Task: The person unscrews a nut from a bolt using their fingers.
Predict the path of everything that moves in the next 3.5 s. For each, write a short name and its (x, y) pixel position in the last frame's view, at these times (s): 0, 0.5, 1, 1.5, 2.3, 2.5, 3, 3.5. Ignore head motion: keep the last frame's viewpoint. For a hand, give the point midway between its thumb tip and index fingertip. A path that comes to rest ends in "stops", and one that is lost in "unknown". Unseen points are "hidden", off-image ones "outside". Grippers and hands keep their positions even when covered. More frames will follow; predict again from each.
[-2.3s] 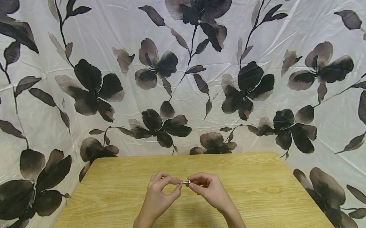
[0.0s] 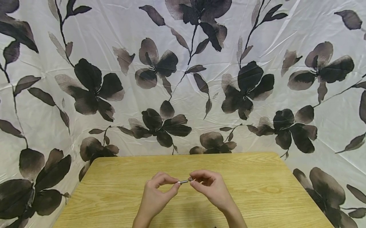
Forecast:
small silver bolt: (183, 182) (182, 181) (182, 183) (178, 187) (179, 195) (181, 197) (183, 199) (183, 202)
small silver nut: (190, 179) (190, 179) (193, 181) (190, 186) (189, 194) (189, 196) (190, 198) (189, 200)
left hand: (175, 183) (174, 182) (174, 183) (171, 187) (172, 195) (174, 197) (176, 199) (177, 202)
right hand: (185, 179) (185, 179) (187, 180) (183, 186) (183, 195) (183, 196) (184, 199) (183, 200)

